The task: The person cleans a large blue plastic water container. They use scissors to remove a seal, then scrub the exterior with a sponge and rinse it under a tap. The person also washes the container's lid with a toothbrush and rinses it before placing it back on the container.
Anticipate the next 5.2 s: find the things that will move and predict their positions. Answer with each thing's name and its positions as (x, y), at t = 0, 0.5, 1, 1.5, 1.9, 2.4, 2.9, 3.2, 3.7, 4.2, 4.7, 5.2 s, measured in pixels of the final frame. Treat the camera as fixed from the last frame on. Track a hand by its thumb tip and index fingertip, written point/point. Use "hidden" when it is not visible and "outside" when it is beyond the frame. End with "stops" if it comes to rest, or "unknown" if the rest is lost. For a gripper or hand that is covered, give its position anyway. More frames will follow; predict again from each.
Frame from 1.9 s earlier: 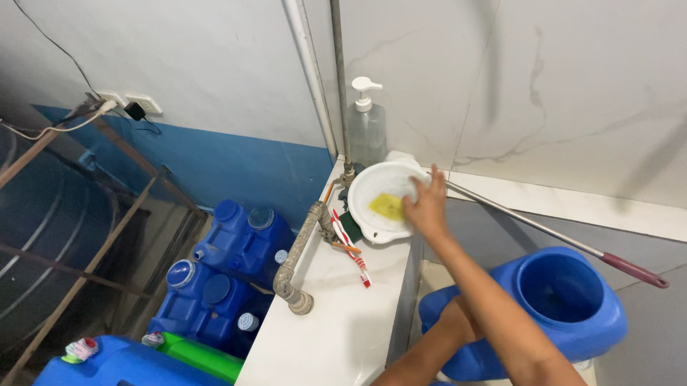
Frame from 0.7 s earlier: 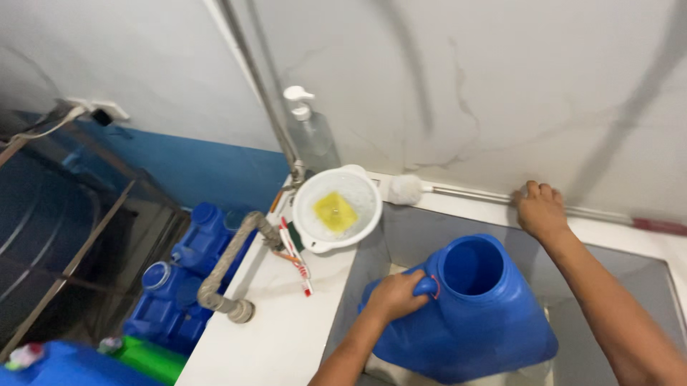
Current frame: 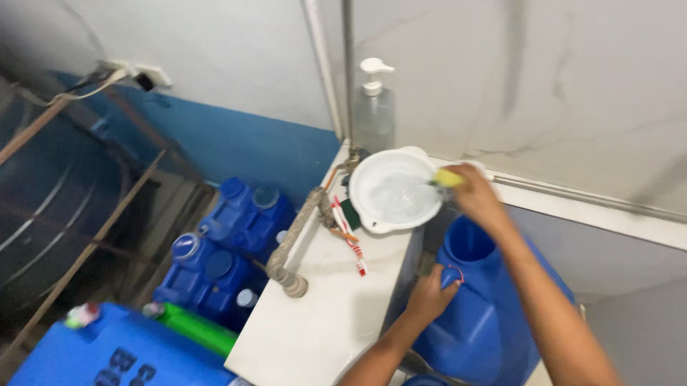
large blue plastic water container: (483, 306) (496, 308) (485, 298) (475, 301) (474, 295) (470, 304) (517, 314) (559, 334) (521, 321) (528, 325) (535, 334) (500, 307)
yellow and green sponge: (448, 179) (543, 233) (478, 335) (455, 281) (464, 300) (443, 271) (545, 242) (571, 282) (568, 250) (607, 253) (556, 270) (509, 247)
left hand: (457, 282)/(446, 270) (484, 277)/(465, 271) (447, 255)/(426, 255) (426, 261)/(412, 271) (423, 255)/(409, 268) (419, 257)/(403, 266) (487, 274)/(472, 282) (541, 293)/(526, 290) (531, 280)/(517, 248) (540, 287)/(521, 259) (538, 326)/(528, 297) (471, 266)/(451, 253)
right hand: (462, 189)/(449, 169) (530, 253)/(545, 234) (485, 349)/(478, 327) (464, 295)/(467, 280) (463, 329)/(463, 306) (451, 298)/(453, 278) (533, 255)/(553, 234) (583, 290)/(565, 284) (550, 256)/(561, 245) (585, 247)/(574, 254) (563, 260)/(537, 257) (549, 265)/(541, 262)

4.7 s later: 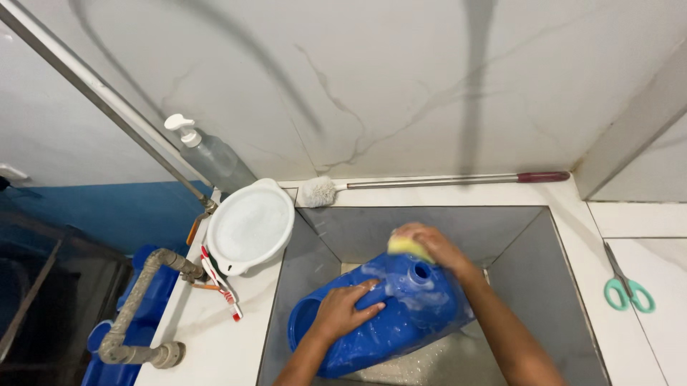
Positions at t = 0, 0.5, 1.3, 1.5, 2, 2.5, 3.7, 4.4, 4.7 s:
large blue plastic water container: (384, 313) (371, 294) (376, 301) (377, 295) (376, 292) (402, 304) (369, 307) (390, 301) (392, 287)
yellow and green sponge: (408, 248) (397, 225) (362, 273) (363, 287) (367, 326) (422, 251) (388, 242) (350, 248) (391, 238)
left hand: (383, 306)/(378, 281) (336, 264)/(325, 256) (365, 249)/(352, 240) (380, 254)/(366, 238) (359, 233)/(342, 219) (388, 281)/(363, 271) (319, 294)/(319, 300) (360, 299)/(351, 289) (362, 277)/(349, 258)
right hand: (414, 237)/(401, 238) (432, 239)/(430, 237) (381, 285)/(374, 266) (379, 279)/(378, 265) (391, 309)/(392, 274) (444, 222)/(436, 223) (395, 245)/(397, 243) (393, 235)/(385, 227) (456, 233)/(454, 213)

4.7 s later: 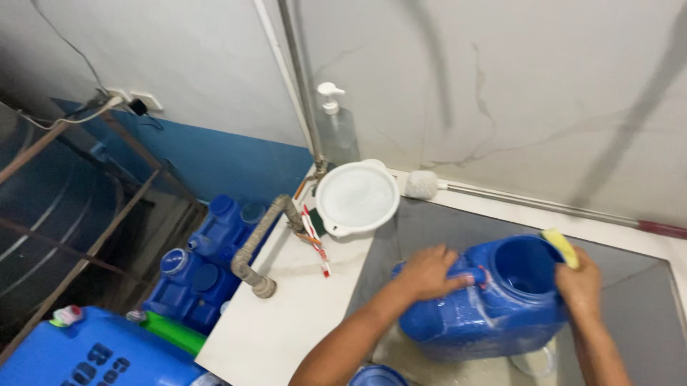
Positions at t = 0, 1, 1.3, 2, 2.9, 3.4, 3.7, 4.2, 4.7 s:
large blue plastic water container: (483, 300) (464, 294) (449, 306) (451, 305) (454, 302) (462, 297) (491, 281) (494, 288) (468, 306)
yellow and green sponge: (560, 248) (517, 228) (507, 241) hidden (400, 262) stops
left hand: (464, 281)/(450, 260) (440, 266)/(425, 243) (444, 273)/(430, 263) (436, 283)/(428, 272) (451, 283)/(450, 278) (448, 273)/(439, 262) (489, 249)/(482, 227) (494, 249)/(483, 228) (468, 301)/(455, 282)
right hand: (563, 266)/(563, 246) (535, 254)/(526, 229) (509, 246)/(521, 236) (427, 243)/(445, 249) (466, 220)/(463, 225) (476, 215)/(470, 219) (476, 205)/(470, 212) (471, 204)/(465, 213) (465, 212)/(462, 221)

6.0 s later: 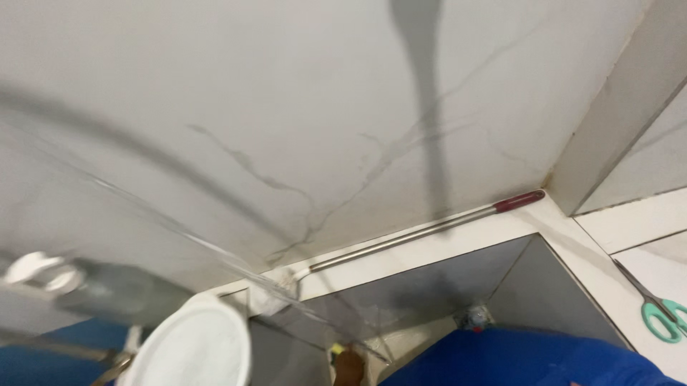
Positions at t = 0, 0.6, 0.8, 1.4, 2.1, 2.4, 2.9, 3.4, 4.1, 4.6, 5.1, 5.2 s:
large blue plastic water container: (515, 362) outside outside outside (403, 374) outside outside outside outside outside outside outside
yellow and green sponge: (337, 352) outside outside outside stops
left hand: (359, 365)/(354, 364) outside outside outside/(319, 378) (369, 333)/(345, 310) (395, 358)/(385, 327) outside/(352, 379) outside (341, 348)/(338, 359) outside outside outside
right hand: (515, 356)/(521, 366) (419, 380)/outside (397, 380)/(417, 384) (333, 296)/(333, 307) (319, 281)/(320, 296) (317, 280)/(318, 293) (331, 285)/(330, 298) (326, 307)/(331, 307) (347, 355)/(328, 314) outside/(200, 318) (85, 280)/(138, 240) (75, 276)/(154, 230)

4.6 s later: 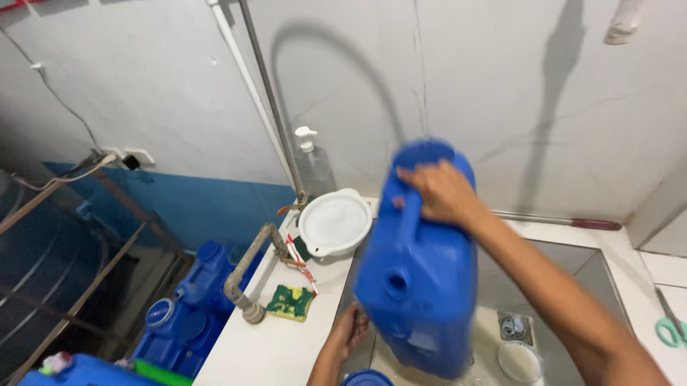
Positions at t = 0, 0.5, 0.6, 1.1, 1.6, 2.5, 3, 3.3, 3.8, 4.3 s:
large blue plastic water container: (421, 263) (340, 252) (359, 252) (369, 267) (339, 273) (396, 263) (481, 277) (493, 254) (457, 317) (431, 320)
left hand: (353, 301)/(367, 308) (240, 330)/(263, 323) (264, 335)/(283, 324) (267, 335)/(285, 325) (253, 333)/(270, 326) (259, 298)/(268, 286) (533, 230)/(525, 202) (512, 206)/(499, 166) (444, 294)/(428, 278) (409, 292)/(395, 281)
right hand: (400, 207)/(405, 175) (390, 139)/(401, 136) (386, 138)/(406, 136) (382, 162)/(404, 156) (370, 167)/(393, 166) (481, 221)/(485, 203) (490, 309)/(483, 303) (527, 306)/(528, 298) (460, 279)/(469, 247) (436, 241)/(434, 242)

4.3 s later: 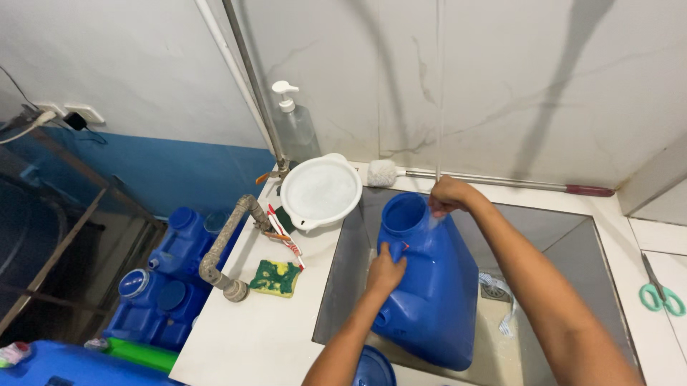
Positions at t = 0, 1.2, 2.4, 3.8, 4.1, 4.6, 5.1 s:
large blue plastic water container: (427, 284) (432, 292) (377, 270) (355, 278) (353, 275) stops
dark green scouring pad: (283, 221) (269, 223) (543, 217) hidden hidden (451, 198) (452, 260)
left hand: (404, 257)/(389, 246) (420, 299)/(415, 280) (283, 285)/(276, 258) (262, 309)/(259, 298) (256, 301)/(251, 287) (256, 307)/(254, 293) (257, 305)/(257, 291)
right hand: (433, 203)/(431, 204) (310, 246)/(305, 235) (536, 208)/(529, 198) (454, 211)/(426, 217) (431, 243)/(407, 249) (448, 202)/(428, 207) (443, 212)/(428, 213)

